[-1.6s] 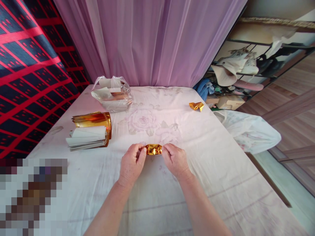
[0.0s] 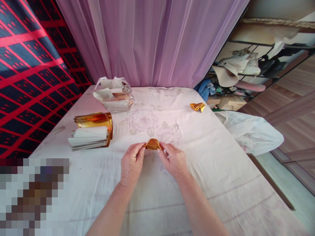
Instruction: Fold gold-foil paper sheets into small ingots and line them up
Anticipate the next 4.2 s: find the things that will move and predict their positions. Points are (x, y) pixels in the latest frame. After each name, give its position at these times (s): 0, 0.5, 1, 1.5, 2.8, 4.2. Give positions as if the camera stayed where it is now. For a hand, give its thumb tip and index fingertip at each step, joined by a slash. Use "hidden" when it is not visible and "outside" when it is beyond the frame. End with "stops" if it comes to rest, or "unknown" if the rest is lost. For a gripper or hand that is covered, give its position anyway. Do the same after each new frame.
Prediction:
gold foil ingot: (153, 144) (152, 144) (152, 147) (150, 150) (154, 146) (210, 111)
right hand: (160, 149)/(158, 144) (159, 149)/(155, 140) (160, 149)/(154, 144) (159, 149)/(153, 147) (165, 147)/(162, 148) (211, 116)/(210, 119)

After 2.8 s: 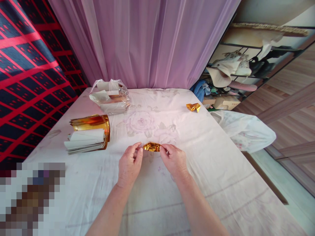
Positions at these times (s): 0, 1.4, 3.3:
gold foil ingot: (152, 147) (206, 111) (197, 107)
right hand: (163, 147)/(160, 148) (207, 116)/(206, 119) (194, 110)/(195, 113)

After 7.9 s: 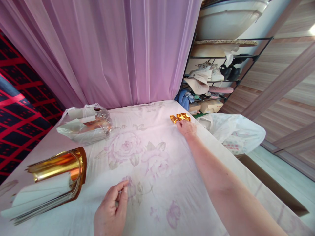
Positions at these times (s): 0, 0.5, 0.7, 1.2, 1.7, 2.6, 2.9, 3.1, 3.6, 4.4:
left hand: (126, 190)/(126, 185) (126, 190)/(126, 184) (126, 191)/(126, 184) (126, 190)/(127, 184) (126, 188)/(127, 182) (121, 184)/(129, 178) (114, 184)/(121, 178) (93, 173)/(94, 165) (68, 187)/(60, 182) unknown
right hand: (178, 122)/(180, 125) (175, 121)/(177, 120) (178, 121)/(179, 119) (177, 121)/(178, 119) (175, 126)/(174, 125) (164, 163)/(161, 164) (164, 167)/(161, 166) (164, 167)/(161, 164) stops

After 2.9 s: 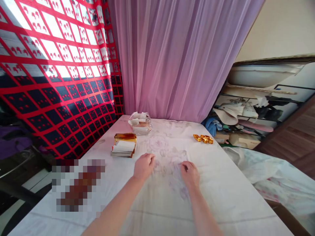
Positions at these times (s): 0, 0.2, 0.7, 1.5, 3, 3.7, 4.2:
left hand: (152, 158)/(155, 157) (144, 147)/(143, 144) (132, 148)/(127, 146) unknown
right hand: (183, 165)/(180, 165) (183, 165)/(180, 164) (183, 164)/(180, 163) (183, 163)/(180, 163) (173, 163)/(170, 161) (174, 162)/(171, 159) (174, 161)/(171, 161)

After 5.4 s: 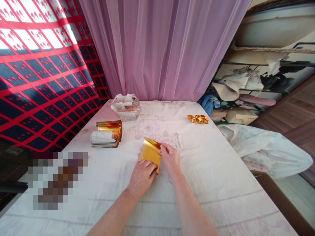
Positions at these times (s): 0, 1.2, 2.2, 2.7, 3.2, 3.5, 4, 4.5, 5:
gold foil paper sheet: (150, 155) (151, 160) (148, 168) (149, 164) (148, 165) (148, 165) (150, 167) stops
left hand: (154, 170)/(158, 169) (129, 153)/(133, 146) (138, 162)/(145, 155) (152, 175)/(152, 163) (151, 174)/(152, 167) (150, 174)/(152, 167) (154, 177)/(154, 165) (162, 183)/(157, 167) (162, 183)/(158, 167)
right hand: (161, 145)/(159, 145) (166, 163)/(165, 165) (156, 158)/(154, 163) (154, 155)/(152, 157) (153, 157)/(153, 156) (152, 157)/(152, 157) (160, 162)/(158, 158) (161, 161)/(159, 161) (161, 158)/(159, 160)

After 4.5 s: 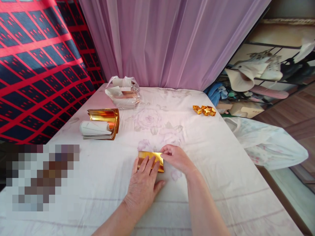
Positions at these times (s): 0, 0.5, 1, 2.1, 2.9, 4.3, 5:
left hand: (163, 179)/(159, 162) (164, 179)/(159, 162) (163, 179)/(159, 162) (164, 179)/(159, 161) (163, 179)/(159, 162) (142, 157)/(145, 154) (138, 158)/(140, 152)

